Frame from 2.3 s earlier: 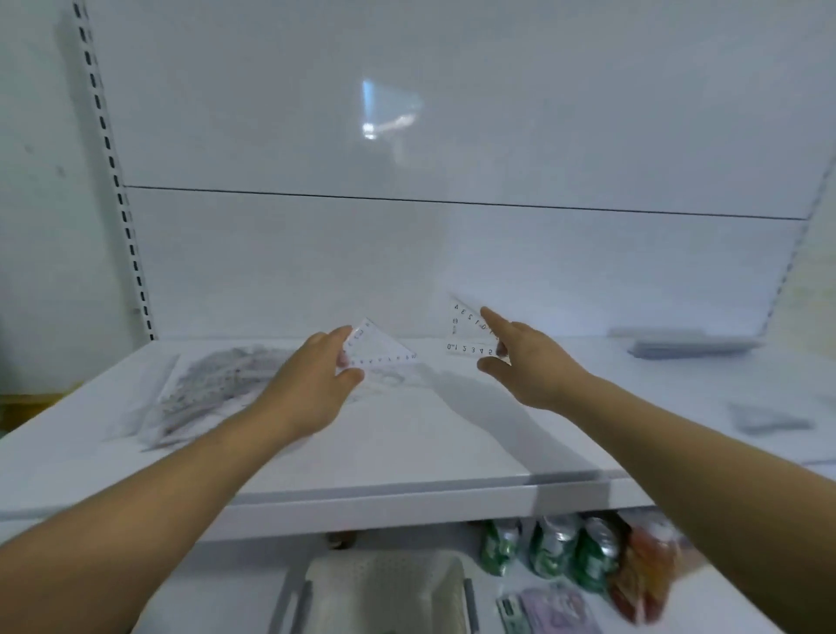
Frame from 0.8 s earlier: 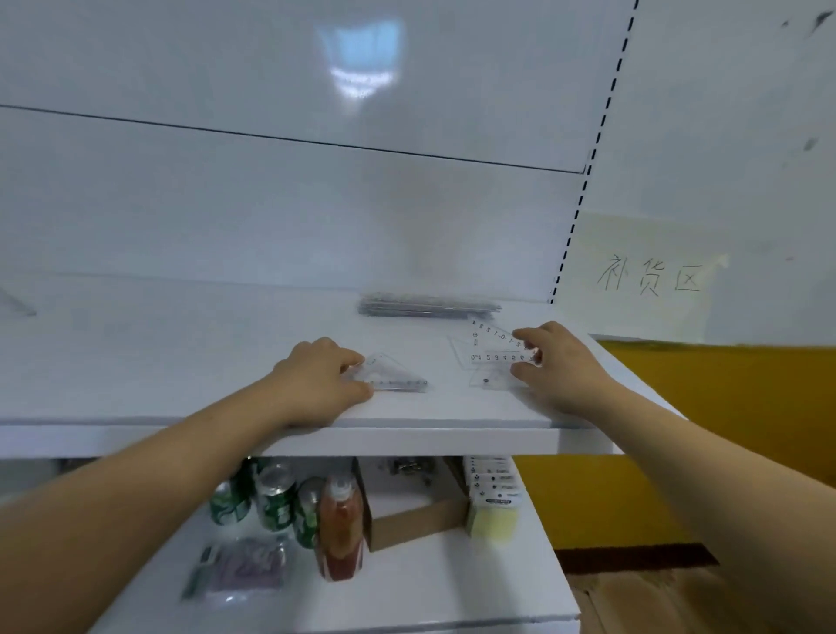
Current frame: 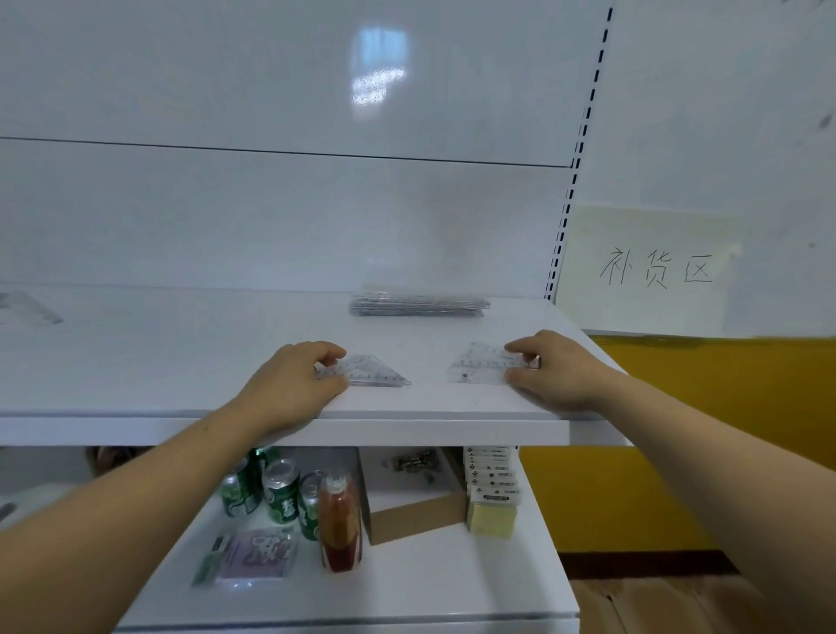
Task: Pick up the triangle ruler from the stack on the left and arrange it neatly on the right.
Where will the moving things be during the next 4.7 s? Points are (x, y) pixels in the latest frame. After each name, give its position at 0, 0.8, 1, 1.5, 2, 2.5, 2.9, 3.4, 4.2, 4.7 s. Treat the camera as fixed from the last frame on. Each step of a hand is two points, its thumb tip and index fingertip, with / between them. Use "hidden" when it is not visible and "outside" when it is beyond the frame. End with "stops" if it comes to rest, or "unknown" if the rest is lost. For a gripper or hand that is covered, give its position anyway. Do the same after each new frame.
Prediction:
clear straight ruler: hidden hidden hidden hidden hidden hidden outside outside (311, 305) (396, 298)
clear triangle ruler with a dark dot: hidden hidden hidden hidden hidden outside outside outside (332, 343) (418, 329)
left hand: (344, 373)/(344, 347) (341, 374)/(315, 340) (235, 370)/(216, 332) outside outside outside outside outside (254, 316)/(266, 302) (345, 297)/(352, 294)
right hand: (505, 366)/(505, 340) (485, 367)/(514, 330) (368, 336)/(406, 305) outside outside outside outside outside/(12, 263) (360, 357)/(384, 313) (446, 332)/(454, 305)

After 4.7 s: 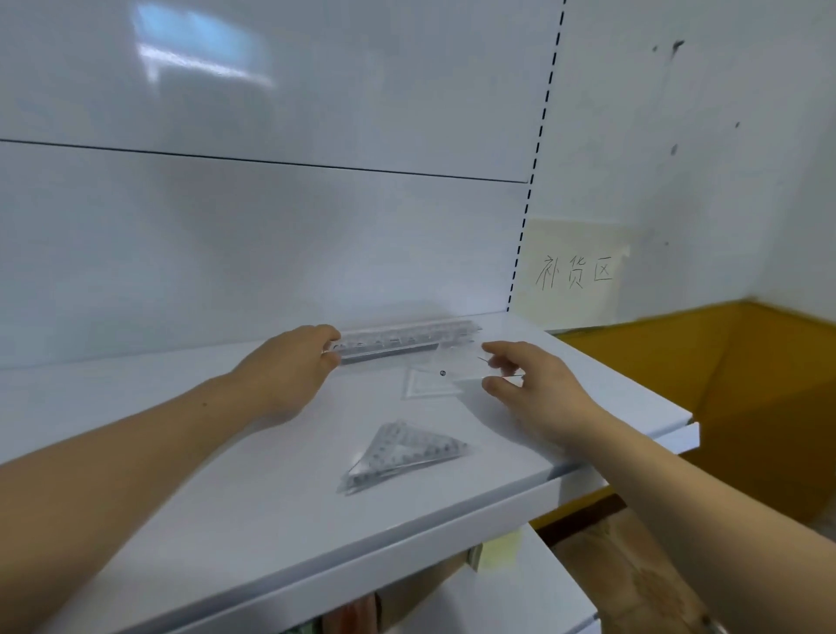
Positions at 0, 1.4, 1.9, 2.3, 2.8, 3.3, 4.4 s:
clear straight ruler: (400, 339) (413, 327) (415, 330) (423, 332) hidden hidden hidden
clear triangle ruler with a dark dot: (445, 375) (527, 431) (527, 434) (524, 430) hidden hidden hidden
left hand: (335, 347)/(336, 341) (349, 332)/(340, 322) (347, 332)/(338, 316) (359, 361)/(330, 326) (21, 525)/outside unknown
right hand: (485, 374)/(480, 340) (502, 377)/(488, 354) (500, 379)/(486, 355) (481, 355)/(470, 331) (191, 396)/(212, 349) outside outside

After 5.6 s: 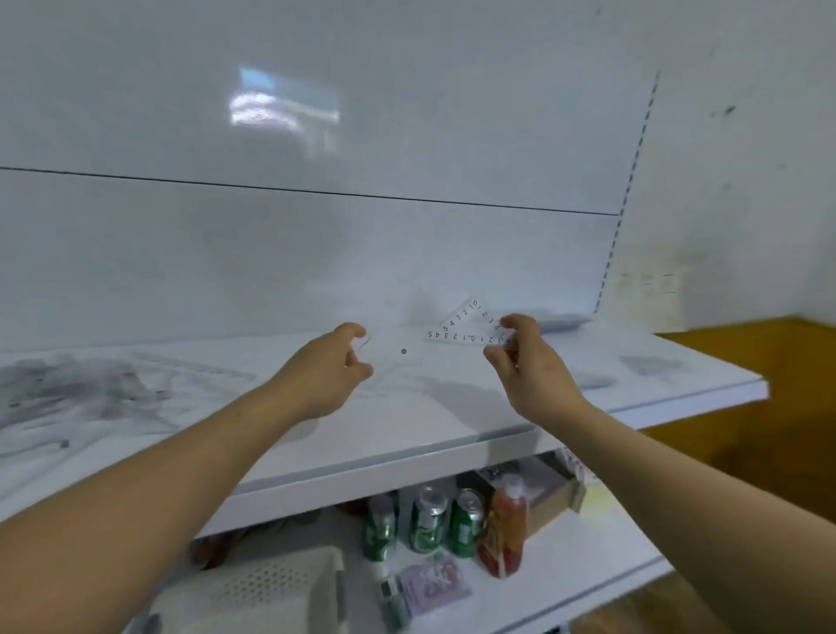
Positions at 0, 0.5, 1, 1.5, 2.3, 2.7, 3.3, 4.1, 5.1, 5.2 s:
clear triangle ruler with a dark dot: (389, 349) (549, 363) (529, 351) (575, 361) (583, 375) hidden hidden hidden hidden hidden
clear isosceles triangle ruler with black numbers: (470, 327) (654, 364) (578, 373) (584, 377) (584, 377) hidden hidden hidden hidden hidden
clear triangle ruler with a dark dot: hidden hidden hidden hidden hidden hidden hidden outside (93, 367) (153, 361)
clear triangle ruler with a dark dot: hidden hidden hidden hidden hidden hidden hidden (41, 370) (214, 344) (259, 336)
left hand: (374, 359)/(368, 328) (540, 373)/(521, 352) (524, 360)/(504, 348) (576, 372)/(544, 353) (580, 385)/(542, 359) (405, 420)/(365, 393) outside outside (70, 380)/(66, 343) (129, 374)/(128, 333)
right hand: (489, 343)/(501, 319) (668, 375)/(667, 354) (595, 372)/(587, 359) (638, 380)/(623, 362) (632, 373)/(616, 343) (471, 369)/(459, 338) (115, 408)/(140, 376) (58, 359)/(64, 361) (257, 354)/(247, 335) (303, 349)/(298, 330)

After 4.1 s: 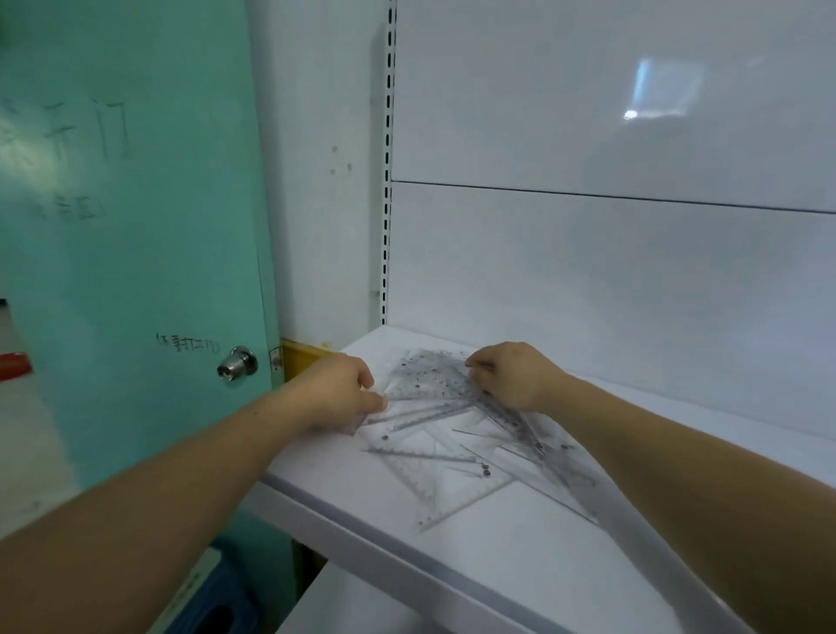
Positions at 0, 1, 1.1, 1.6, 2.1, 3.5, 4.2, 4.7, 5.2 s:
clear triangle ruler with a dark dot: (389, 404) (524, 404) (590, 426) outside hidden hidden hidden hidden hidden
clear triangle ruler with a dark dot: (457, 370) (646, 419) (728, 437) hidden hidden hidden outside hidden hidden
left hand: (391, 401)/(371, 380) (500, 408)/(498, 364) (558, 427)/(558, 374) outside unknown
right hand: (473, 366)/(471, 365) (723, 465)/(694, 422) (835, 503)/(802, 451) unknown

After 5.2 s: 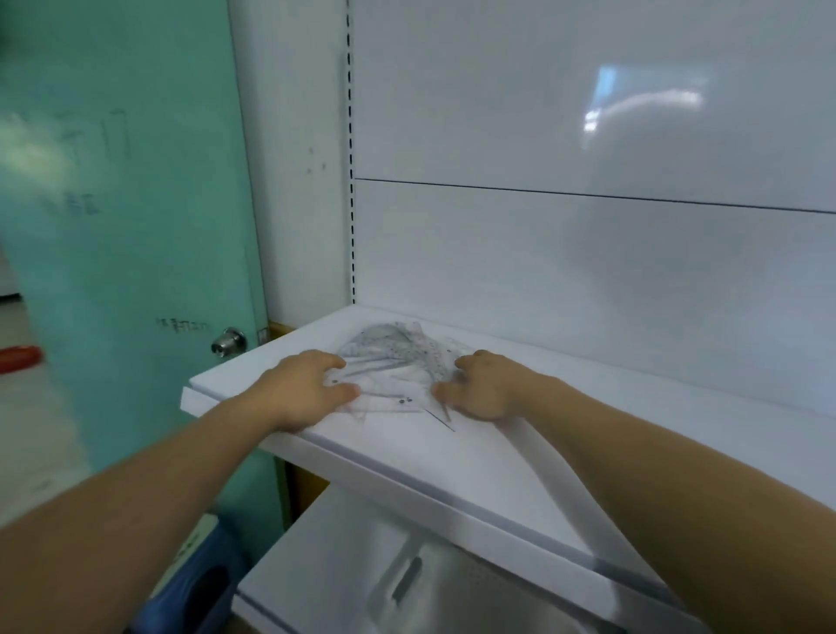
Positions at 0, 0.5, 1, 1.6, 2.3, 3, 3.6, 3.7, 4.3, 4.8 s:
clear triangle ruler with a dark dot: hidden hidden (365, 349) (368, 325) (505, 379) outside outside outside outside outside
clear long triangle ruler with a dark dot: hidden hidden (432, 343) (425, 325) (616, 371) hidden outside outside outside outside
left hand: (360, 385)/(346, 359) (362, 362)/(356, 350) (354, 359)/(365, 332) (337, 313)/(358, 312) (484, 378)/(490, 351) outside outside outside outside outside
right hand: (428, 384)/(458, 371) (436, 351)/(424, 344) (440, 352)/(447, 323) (451, 335)/(451, 303) (669, 410)/(678, 377) unknown

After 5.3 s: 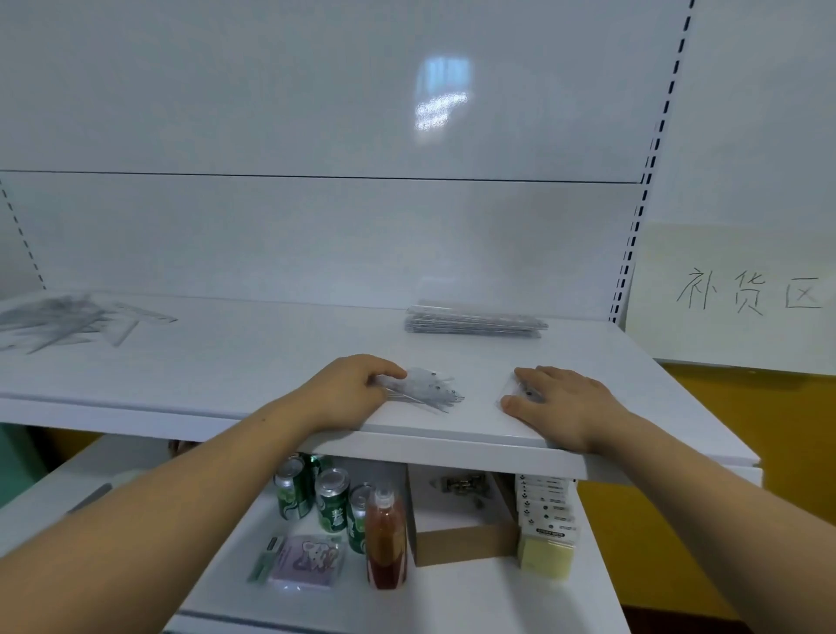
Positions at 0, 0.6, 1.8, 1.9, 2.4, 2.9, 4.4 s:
stack of clear triangle rulers: (422, 390) (421, 388) hidden hidden hidden hidden (385, 388)
clear triangle ruler with faint markings: hidden hidden hidden hidden outside outside (295, 360)
clear isosceles triangle ruler with black numbers: hidden hidden hidden hidden (23, 312) (49, 285) (396, 371)
left hand: (382, 385)/(405, 371) (408, 386)/(401, 369) outside outside outside outside (278, 350)/(289, 334)
right hand: (502, 393)/(514, 366) (501, 393)/(514, 364) (5, 343)/(58, 316) outside/(38, 315) (28, 305)/(62, 304) (58, 278)/(61, 283) (404, 377)/(427, 343)

